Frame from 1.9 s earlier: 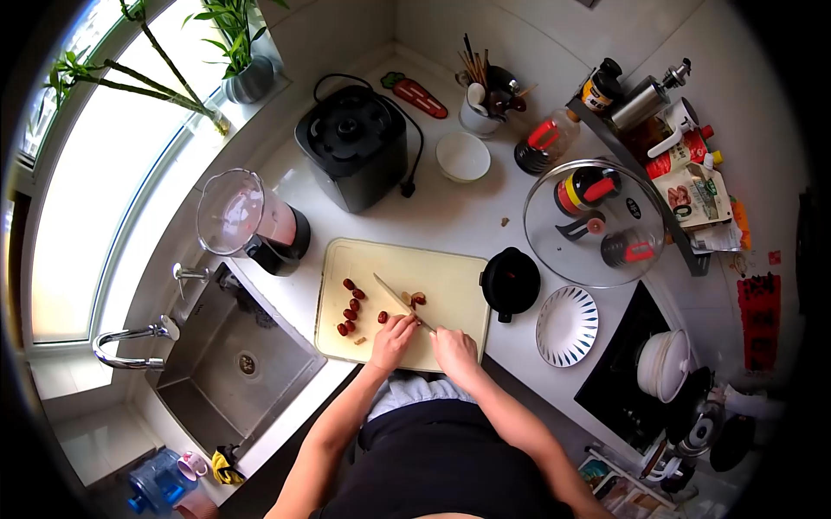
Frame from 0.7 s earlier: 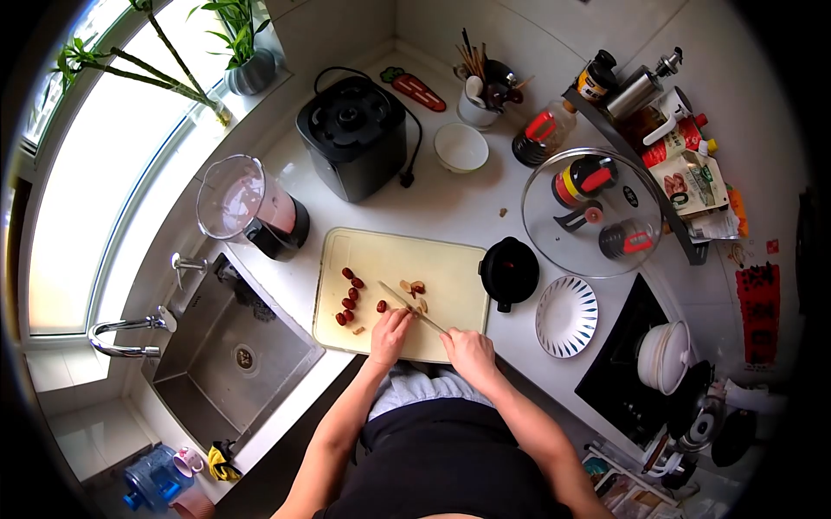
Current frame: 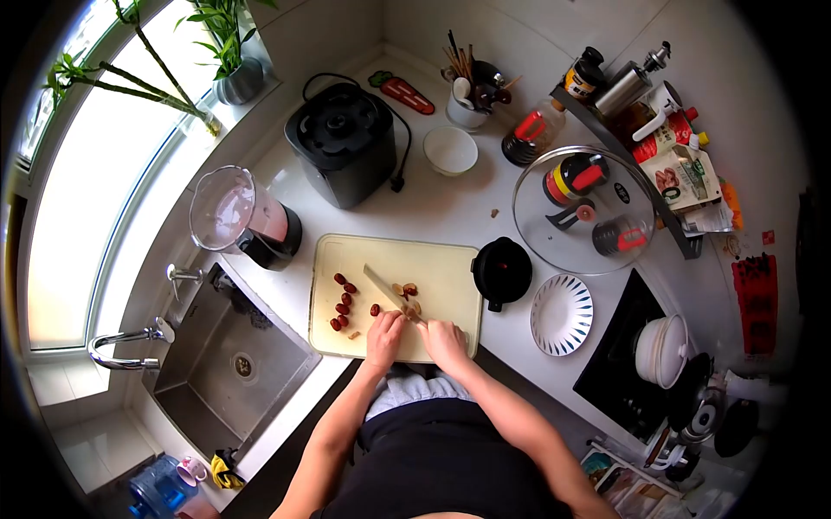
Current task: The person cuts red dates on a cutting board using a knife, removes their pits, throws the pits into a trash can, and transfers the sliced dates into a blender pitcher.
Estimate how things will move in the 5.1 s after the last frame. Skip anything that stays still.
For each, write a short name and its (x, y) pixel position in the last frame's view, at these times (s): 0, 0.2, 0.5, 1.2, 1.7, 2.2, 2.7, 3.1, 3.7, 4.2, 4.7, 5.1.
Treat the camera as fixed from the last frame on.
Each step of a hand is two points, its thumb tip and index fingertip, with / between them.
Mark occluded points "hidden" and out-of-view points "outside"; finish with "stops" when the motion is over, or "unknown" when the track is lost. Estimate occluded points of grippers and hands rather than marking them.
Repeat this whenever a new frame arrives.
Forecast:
kitchen knife: (399, 298) (399, 297) (406, 318) (401, 318) (393, 306) (400, 299) (408, 296) (412, 295) (410, 316) (398, 309) (401, 300) (405, 319)
red date: (375, 310) (375, 310) (375, 310) (375, 310) (375, 310) (375, 310) (390, 310) (401, 310) (398, 312) (399, 312) (399, 319) (399, 320)
left hand: (400, 327)/(405, 317) (395, 332)/(399, 323) (392, 334)/(395, 326) (395, 330)/(397, 321) (391, 322)/(392, 314) (390, 331)/(386, 325) (380, 313)/(375, 302) (399, 329)/(405, 313) (395, 329)/(400, 313) stops
right hand: (418, 325)/(429, 331) (419, 323)/(429, 326) (433, 343)/(442, 346) (426, 343)/(437, 347) (416, 331)/(425, 333) (417, 327)/(427, 328) (430, 322)/(438, 320) (433, 327)/(437, 316) (444, 339)/(451, 341) (432, 330)/(438, 331) (427, 324)/(435, 327) (435, 345)/(444, 348)

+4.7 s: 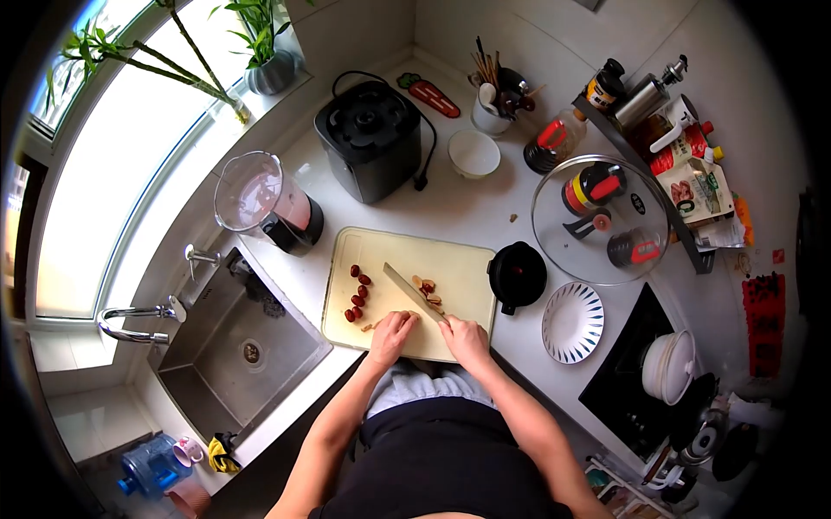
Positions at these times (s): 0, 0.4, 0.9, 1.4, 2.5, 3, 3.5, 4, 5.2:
kitchen knife: (417, 296) (419, 315) (411, 312) (414, 308) (414, 308) (411, 327) (404, 323) (425, 304) (431, 299)
red date: (413, 314) (413, 314) (412, 313) (410, 317) (405, 323) (402, 327) (401, 325) hidden hidden
red date: (349, 315) (349, 315) (349, 315) (349, 315) (349, 315) (349, 315) (349, 315) (349, 315) (415, 307)
left hand: (406, 329)/(416, 314) (408, 328)/(414, 314) (406, 328)/(411, 315) (408, 327)/(411, 317) (401, 335)/(406, 323) (400, 336)/(403, 327) (399, 334)/(403, 326) (385, 330)/(379, 327) (411, 323)/(419, 309)
right hand: (440, 322)/(448, 326) (447, 343)/(456, 346) (438, 338)/(448, 343) (438, 333)/(448, 338) (436, 333)/(446, 339) (439, 351)/(450, 355) (432, 344)/(444, 349) (447, 331)/(455, 335) (451, 325)/(463, 333)

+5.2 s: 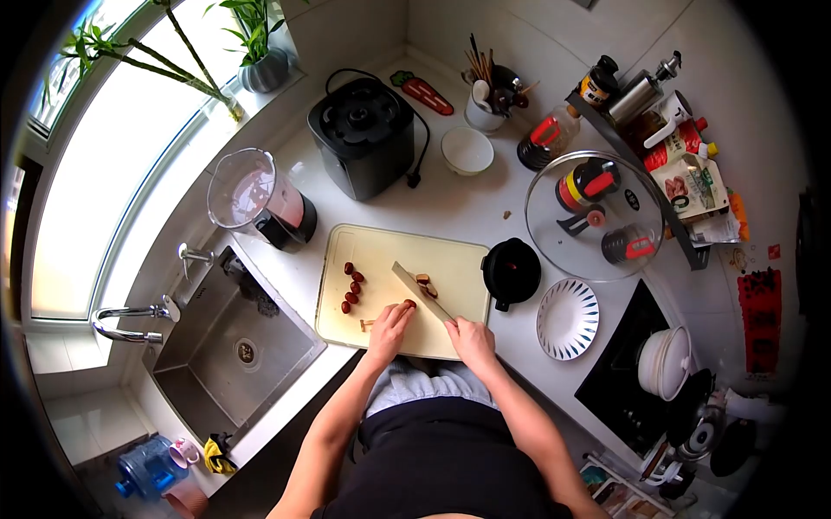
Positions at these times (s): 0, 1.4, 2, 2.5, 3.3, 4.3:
kitchen knife: (425, 296) (409, 290) (411, 306) (397, 298) (413, 312) (408, 314)
red date: (409, 304) (409, 308) (403, 308) (405, 309) (406, 310) (400, 318)
left hand: (405, 320)/(413, 305) (402, 324)/(410, 307) (400, 321)/(406, 309) (398, 325)/(404, 311) (399, 324)/(404, 313) (397, 330)/(400, 321)
right hand: (446, 322)/(457, 330) (434, 313)/(445, 321) (441, 329)/(454, 335) (422, 321)/(434, 325) (440, 337)/(452, 345) (437, 337)/(450, 344)

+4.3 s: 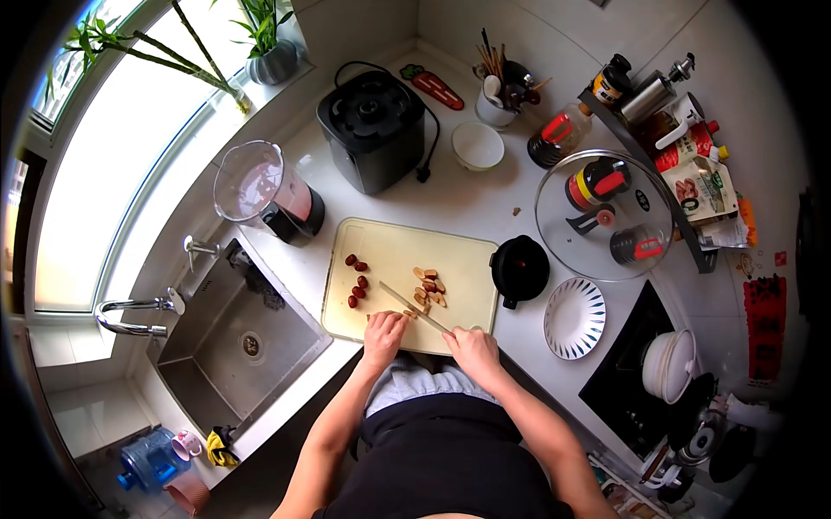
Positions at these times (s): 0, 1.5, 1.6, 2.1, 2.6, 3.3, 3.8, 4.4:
kitchen knife: (415, 310) (428, 292) (428, 292) (427, 291) (427, 290) (426, 294) (432, 306) (424, 293)
red date: (358, 292) (358, 292) (358, 292) (359, 300) (425, 296) (424, 301) stops
left hand: (404, 326)/(407, 317) (362, 303)/(348, 292) (363, 300)/(352, 288) (368, 307)/(350, 289) (425, 312)/(427, 298) (417, 317)/(425, 305) stops
right hand: (445, 334)/(457, 341) (449, 317)/(461, 322) (449, 317)/(461, 323) (449, 317)/(460, 324) (451, 316)/(462, 321) (450, 320)/(460, 328) (457, 330)/(468, 338) (445, 320)/(456, 326)

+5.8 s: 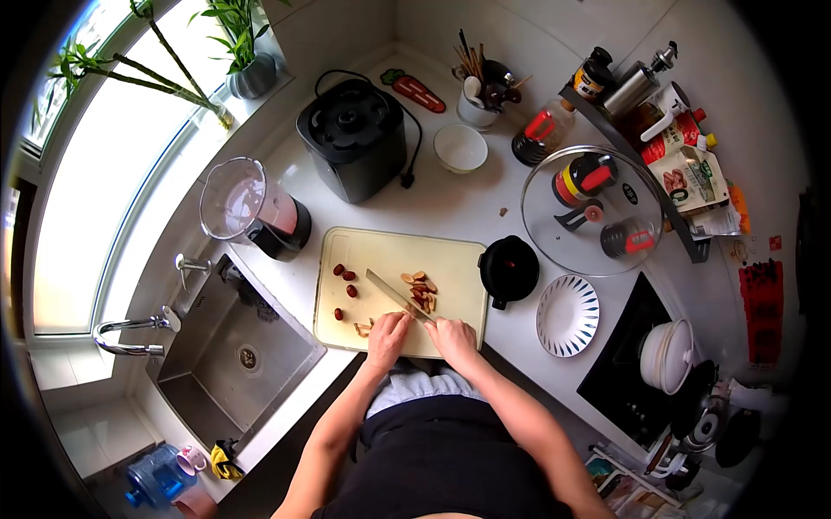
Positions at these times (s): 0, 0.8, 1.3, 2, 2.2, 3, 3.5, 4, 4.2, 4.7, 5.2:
kitchen knife: (403, 300) (408, 317) (404, 301) (406, 321) (405, 319) (418, 301) (421, 298) (421, 302) (421, 313) (412, 311) (397, 296)
red date: (338, 314) (338, 314) (338, 314) (338, 314) (338, 314) (338, 314) (358, 309) (409, 310) stops
left hand: (404, 329)/(409, 317) (402, 328)/(405, 318) (399, 333)/(405, 318) (399, 333)/(400, 321) (399, 332)/(400, 320) (371, 332)/(367, 329) (362, 316)/(359, 307) (405, 328)/(411, 313) stops
right hand: (426, 323)/(438, 331) (435, 341)/(448, 347) (427, 326)/(438, 331) (435, 342)/(448, 348) (434, 341)/(448, 347) (442, 326)/(453, 330) (444, 324)/(455, 329) (446, 327)/(455, 332) (450, 335)/(461, 341) (442, 331)/(453, 335) (425, 317)/(437, 321)

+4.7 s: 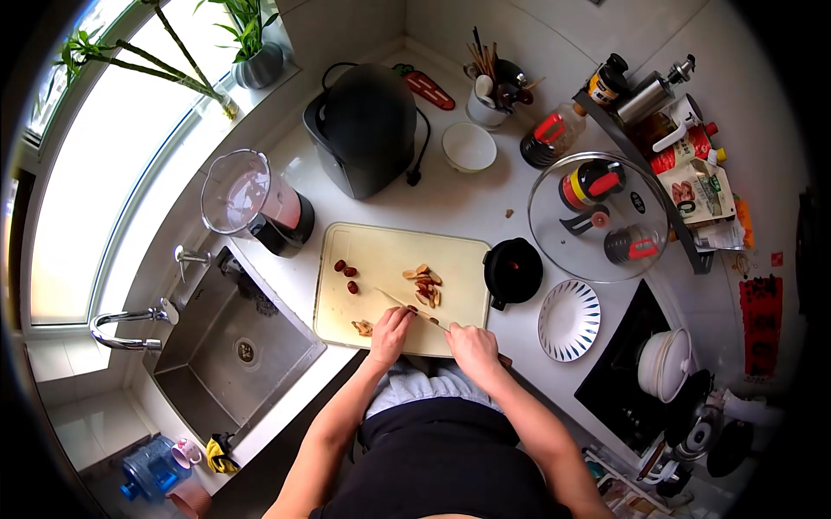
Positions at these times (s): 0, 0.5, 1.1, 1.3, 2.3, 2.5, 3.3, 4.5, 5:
kitchen knife: (415, 311) (400, 295) (410, 312) (412, 311) (412, 321) (406, 318) (410, 327) (403, 325) (403, 324)
red date: (412, 309) (409, 313) (405, 315) (406, 314) (403, 321) (403, 320) (396, 328) stops
left hand: (406, 326)/(412, 310) (405, 327)/(412, 312) (403, 330)/(408, 315) (404, 329)/(408, 315) (402, 333)/(405, 321) (402, 333)/(405, 320) (395, 340)/(399, 330) (397, 336)/(400, 324) (398, 332)/(399, 327)
right hand: (445, 332)/(456, 337) (428, 317)/(440, 321) (440, 336)/(453, 342) (439, 335)/(452, 341) (441, 344)/(454, 350) (433, 341)/(446, 348) (441, 349)/(453, 355) (436, 342)/(448, 345) (433, 345)/(447, 350)

